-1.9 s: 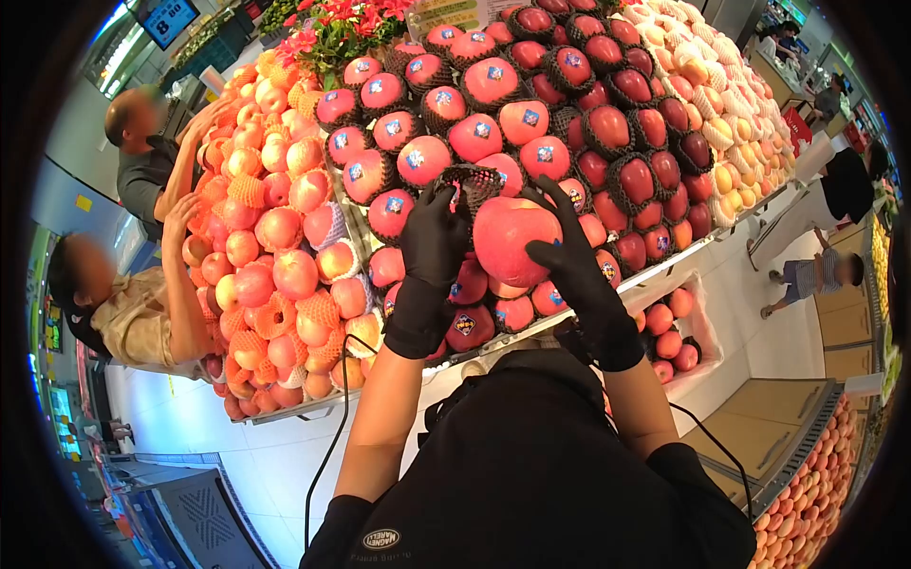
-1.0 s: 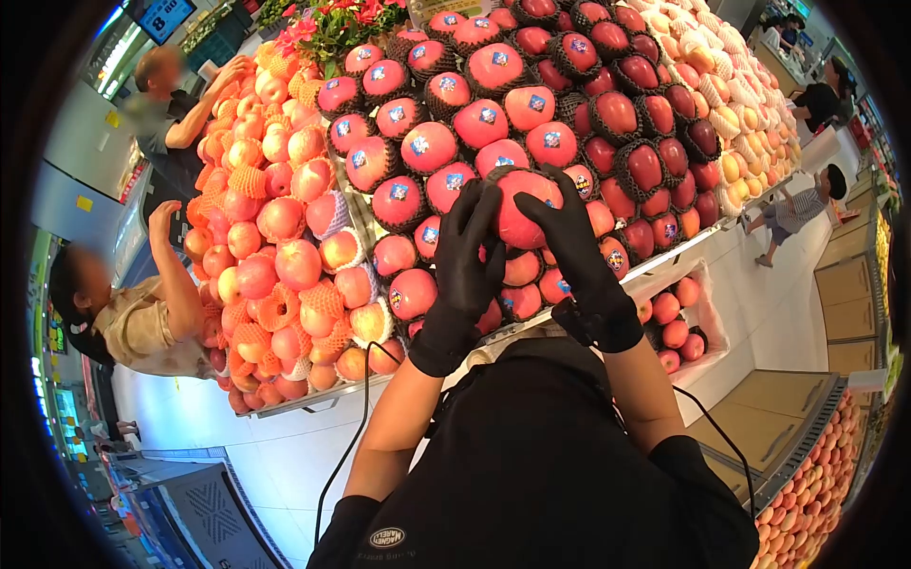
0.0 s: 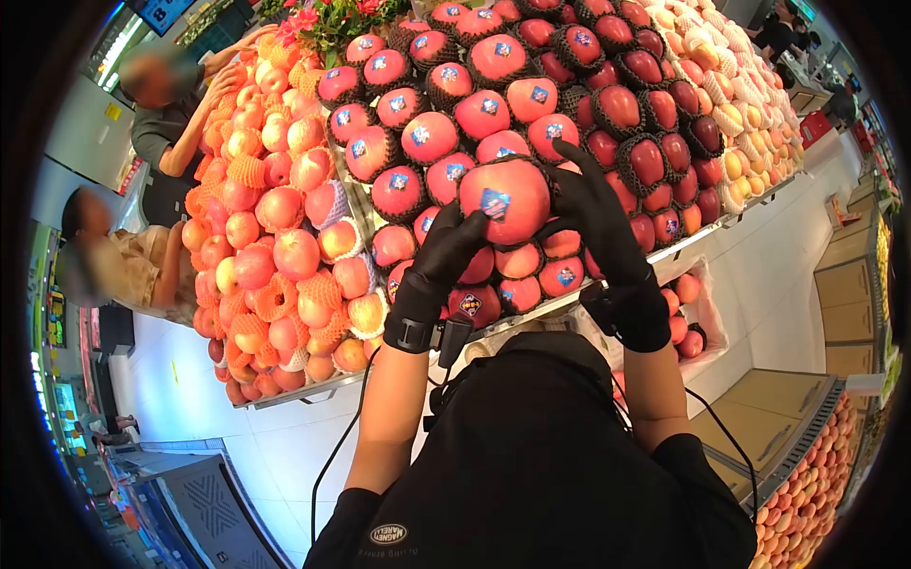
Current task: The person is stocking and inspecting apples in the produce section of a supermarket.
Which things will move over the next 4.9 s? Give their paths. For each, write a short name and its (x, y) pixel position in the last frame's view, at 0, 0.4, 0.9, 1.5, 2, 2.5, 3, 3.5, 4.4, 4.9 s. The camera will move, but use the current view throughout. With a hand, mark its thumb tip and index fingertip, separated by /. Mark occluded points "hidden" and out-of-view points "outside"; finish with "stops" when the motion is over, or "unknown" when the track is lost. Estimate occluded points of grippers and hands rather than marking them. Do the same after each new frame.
large red apple with blue sticker: (505, 201) (493, 199) (487, 200) (486, 207) (493, 215) (494, 220) (495, 217) (482, 217) (459, 212) (463, 211)
black foam net sleeve: (524, 165) (535, 189) (531, 198) (521, 193) (523, 192) (509, 183) (509, 178) (495, 253) (468, 247) (473, 247)
left hand: (491, 212)/(494, 195) (463, 207)/(481, 185) (474, 211)/(482, 193) (487, 211)/(478, 189) (487, 219)/(471, 195) (476, 231)/(474, 219) (476, 228)/(471, 191) (451, 207)/(460, 191) (446, 229)/(462, 193) (441, 209)/(447, 190)
right hand: (553, 186)/(553, 153) (544, 205)/(541, 200) (565, 186)/(556, 186) (537, 212)/(537, 205) (529, 210)/(511, 193) (525, 220)/(514, 194) (528, 217)/(517, 192) (487, 241)/(489, 196) (492, 239)/(491, 227) (497, 263)/(479, 160)

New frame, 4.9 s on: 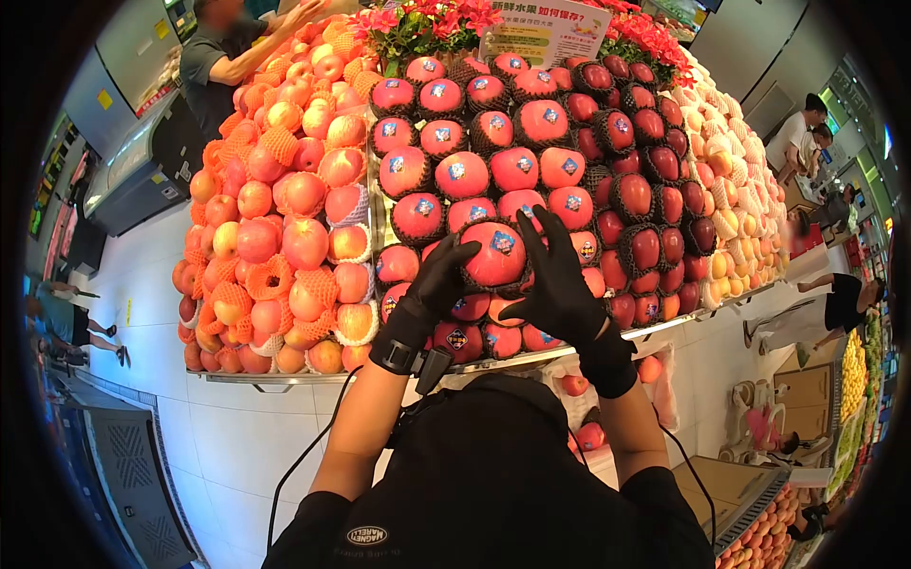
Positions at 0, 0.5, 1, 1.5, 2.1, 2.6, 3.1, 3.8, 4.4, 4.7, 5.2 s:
large red apple with blue sticker: (492, 253) (485, 272) (529, 233) (552, 198) (454, 259) (461, 257) stops
black foam net sleeve: (492, 287) (469, 287) (506, 231) (528, 197) (438, 266) (472, 283) (481, 279) (459, 280) stops
left hand: (471, 246)/(477, 230) (473, 269)/(468, 242) (382, 267)/(393, 254) (376, 281)/(386, 271) (448, 294)/(431, 257) (466, 290)/(435, 227) (466, 283)/(451, 227) (439, 287)/(413, 236) (394, 290)/(398, 285) (389, 294)/(396, 299) (411, 316)/(411, 328)
right hand: (508, 307)/(524, 215) (487, 307)/(488, 226) (515, 263)/(531, 192) (528, 230)/(557, 162) (459, 284)/(443, 225) (515, 291)/(519, 222) (509, 294)/(520, 230) (585, 272)/(579, 265) (569, 324)/(567, 335) (577, 344)/(566, 363) (578, 373)/(581, 380)

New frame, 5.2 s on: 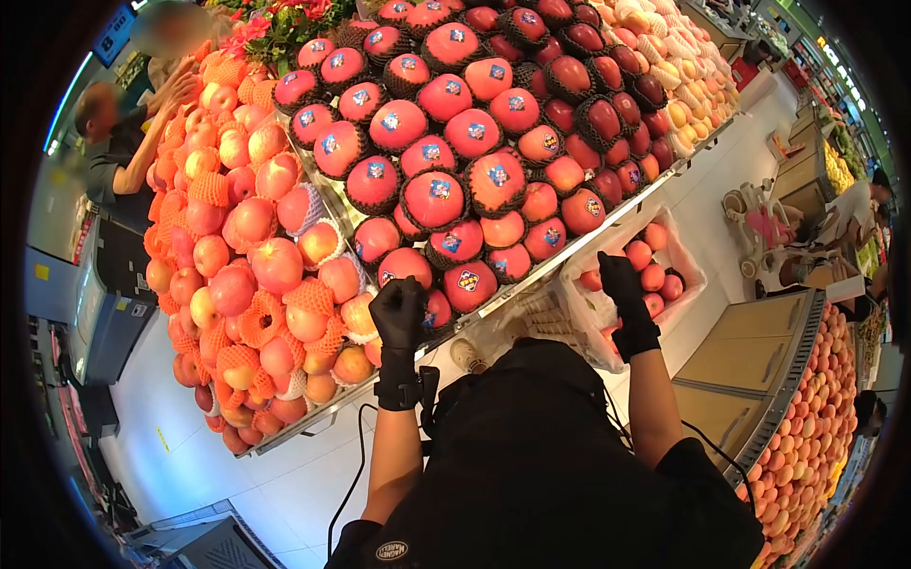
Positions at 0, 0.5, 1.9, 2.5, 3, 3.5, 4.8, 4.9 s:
large red apple with blue sticker: (612, 340) (612, 340) hidden (603, 320) (642, 270) (646, 252) (649, 261) (650, 266)
left hand: (412, 278)/(418, 291) (462, 278)/(466, 285) (554, 289)/(551, 299) (547, 284)/(544, 295) (582, 271)/(576, 256) (647, 258)/(621, 219) (657, 296)/(636, 226) (659, 298)/(642, 227)
right hand: (596, 261)/(602, 267) (622, 291)/(621, 301) (603, 341)/(600, 338) (600, 334)/(600, 308) (650, 270)/(635, 263) (660, 250)/(616, 243) (645, 227)/(619, 254) (644, 228)/(621, 265)

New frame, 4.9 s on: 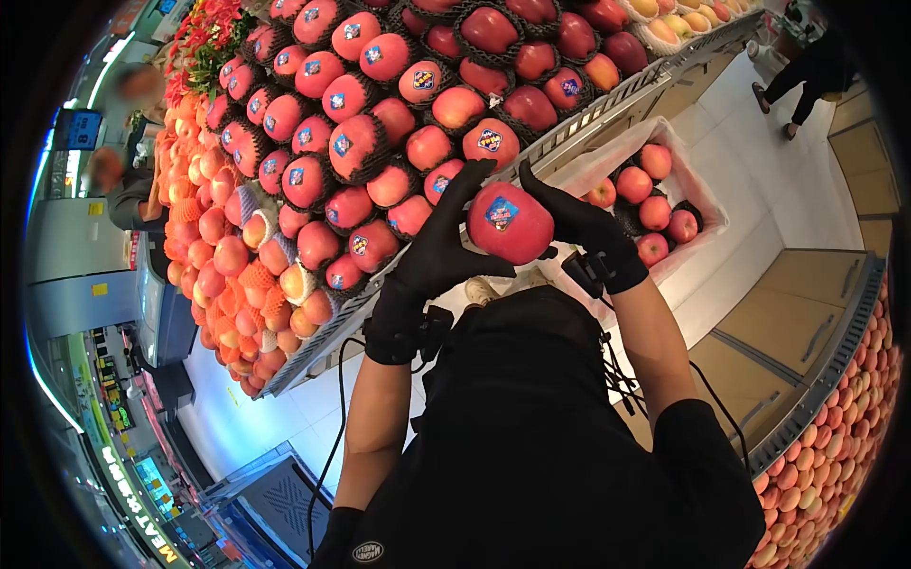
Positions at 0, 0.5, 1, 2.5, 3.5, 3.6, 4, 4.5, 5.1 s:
large red apple with blue sticker: (510, 222) (478, 197) (491, 187) (498, 174) (490, 201) (491, 204) (481, 202) (468, 208) (440, 236)
left hand: (515, 271)/(486, 169) (511, 236)/(459, 158) (518, 231)/(452, 141) (509, 220)/(458, 151) (480, 226)/(465, 192) (479, 226)/(466, 189) (491, 231)/(468, 195) (457, 223)/(455, 217) (426, 252)/(430, 245)
right hand: (526, 163)/(502, 217) (531, 157)/(487, 182) (510, 175)/(496, 157) (480, 206)/(520, 129) (498, 245)/(502, 151) (497, 243)/(500, 151) (530, 183)/(506, 202) (553, 217)/(550, 221) (622, 242)/(626, 242)

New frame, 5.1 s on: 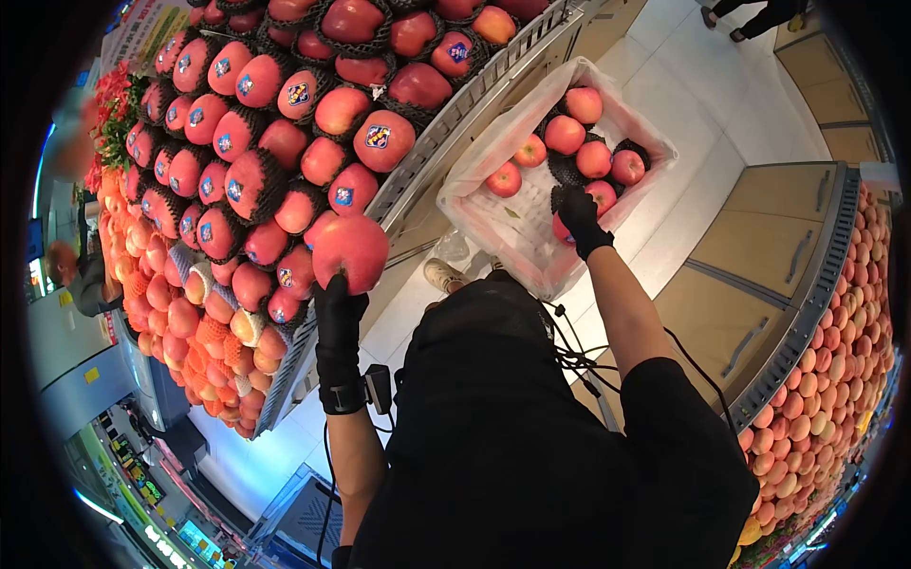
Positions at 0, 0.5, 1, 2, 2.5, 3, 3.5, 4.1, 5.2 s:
large red apple with blue sticker: (350, 253) (340, 265) (330, 251) (240, 268) (208, 292) (165, 317) stops
black foam net sleeve: (562, 198) (559, 202) (547, 162) (368, 118) (215, 185) (164, 281) (132, 343) (141, 325) (131, 351)
left hand: (339, 275)/(345, 264) (333, 290)/(339, 282) (308, 279)/(329, 264) (234, 299)/(242, 268) (210, 311)/(215, 287) (184, 325)/(165, 308) (177, 326)/(166, 303) (179, 324)/(166, 313) (156, 325)/(164, 300)
right hand: (562, 199)/(567, 197) (556, 196)/(564, 198) (555, 143)/(560, 144) (397, 103)/(399, 98) (227, 156)/(224, 146) (191, 250)/(190, 250) (160, 316)/(146, 299) (178, 263)/(173, 260) (187, 333)/(138, 300)

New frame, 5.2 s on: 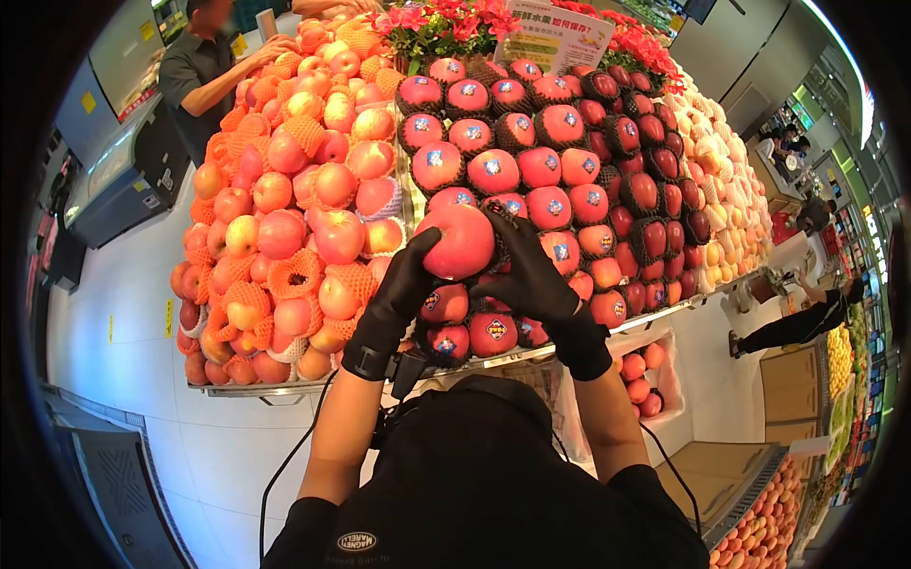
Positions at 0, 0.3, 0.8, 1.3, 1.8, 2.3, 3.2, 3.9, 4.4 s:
large red apple with blue sticker: (455, 242) (465, 249) (519, 222) (562, 223) (559, 222) (517, 236) (524, 239) (477, 242) (473, 255)
black foam net sleeve: (497, 242) (491, 247) (482, 256) (489, 234) (487, 233) (476, 226) (491, 228) (511, 214) (507, 230)
left hand: (437, 236)/(453, 231) (442, 234)/(461, 232) (457, 241)/(466, 250) (452, 240)/(459, 230) (463, 235)/(461, 206) (493, 242)/(497, 198) (490, 267)/(474, 203) (447, 259)/(462, 227) (460, 291)/(459, 231)
right hand: (478, 293)/(492, 211) (475, 290)/(484, 207) (507, 261)/(529, 209) (547, 249)/(537, 234) (559, 246)/(547, 224) (522, 268)/(521, 228) (503, 278)/(534, 212) (520, 253)/(527, 222) (519, 245)/(519, 244)

